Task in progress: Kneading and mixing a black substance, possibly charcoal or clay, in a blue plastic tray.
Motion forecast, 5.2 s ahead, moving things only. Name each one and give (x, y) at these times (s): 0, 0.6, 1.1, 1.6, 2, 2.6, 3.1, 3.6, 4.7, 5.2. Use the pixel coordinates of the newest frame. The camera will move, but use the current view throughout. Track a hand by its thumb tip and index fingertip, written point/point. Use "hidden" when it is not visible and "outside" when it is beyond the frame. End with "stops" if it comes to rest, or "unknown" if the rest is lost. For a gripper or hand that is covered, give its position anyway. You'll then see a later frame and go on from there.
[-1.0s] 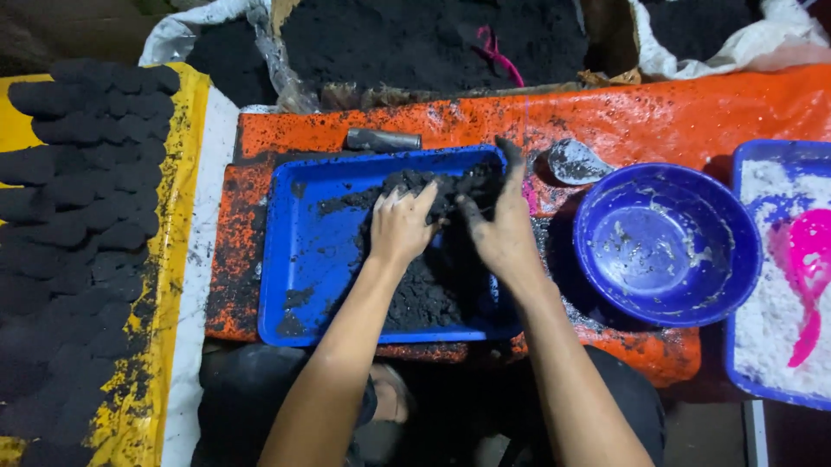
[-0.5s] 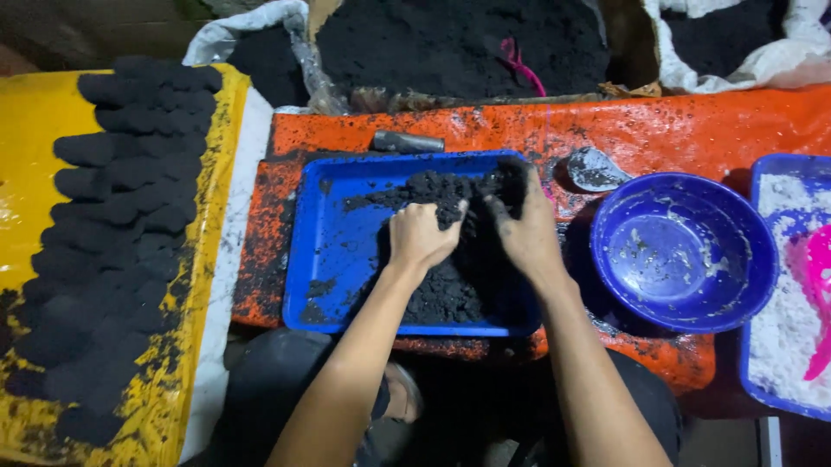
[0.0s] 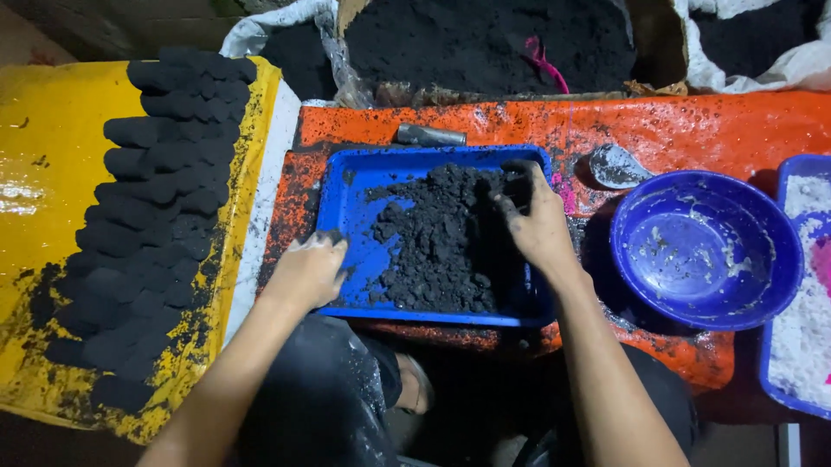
crumbly black charcoal mixture: (444, 240) (451, 239) (461, 228) (448, 220) (447, 230) (449, 231) (435, 229) (440, 228) (439, 229) (448, 231)
left hand: (342, 273)/(344, 247) (367, 266)/(366, 249) (458, 216)/(450, 210) (456, 298)/(443, 227) (458, 254)/(459, 218) (453, 228)/(441, 204) (406, 206)/(401, 209) (434, 194)/(428, 189) (457, 243)/(446, 204) (454, 270)/(465, 227)
right hand: (497, 195)/(507, 165) (491, 200)/(492, 184) (446, 234)/(451, 205) (478, 198)/(481, 227) (462, 195)/(475, 187) (461, 213)/(474, 192) (449, 205)/(486, 159) (431, 248)/(436, 193) (470, 179)/(466, 166) (465, 173)/(462, 152)

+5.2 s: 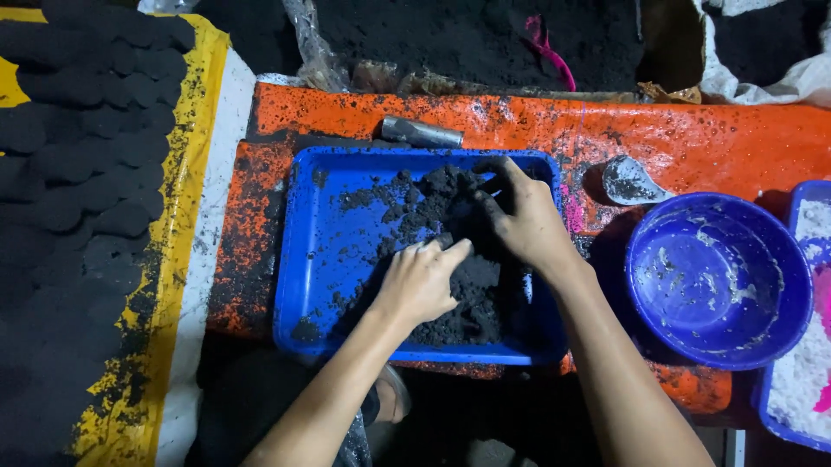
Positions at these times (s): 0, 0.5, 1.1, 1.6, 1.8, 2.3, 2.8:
crumbly black charcoal mixture: (451, 256) (450, 259) (431, 258) (425, 259) (419, 262) (427, 266) (441, 274)
left hand: (452, 295)/(465, 245) (459, 260)/(450, 229) (418, 208)/(385, 176) (413, 205)/(395, 183) (401, 197)/(380, 179) (437, 258)/(434, 199) (447, 246)/(444, 234)
right hand: (478, 193)/(476, 166) (478, 183)/(473, 185) (400, 304)/(405, 239) (397, 261)/(413, 262) (412, 202)/(420, 222) (466, 204)/(458, 211) (480, 251)/(479, 251)

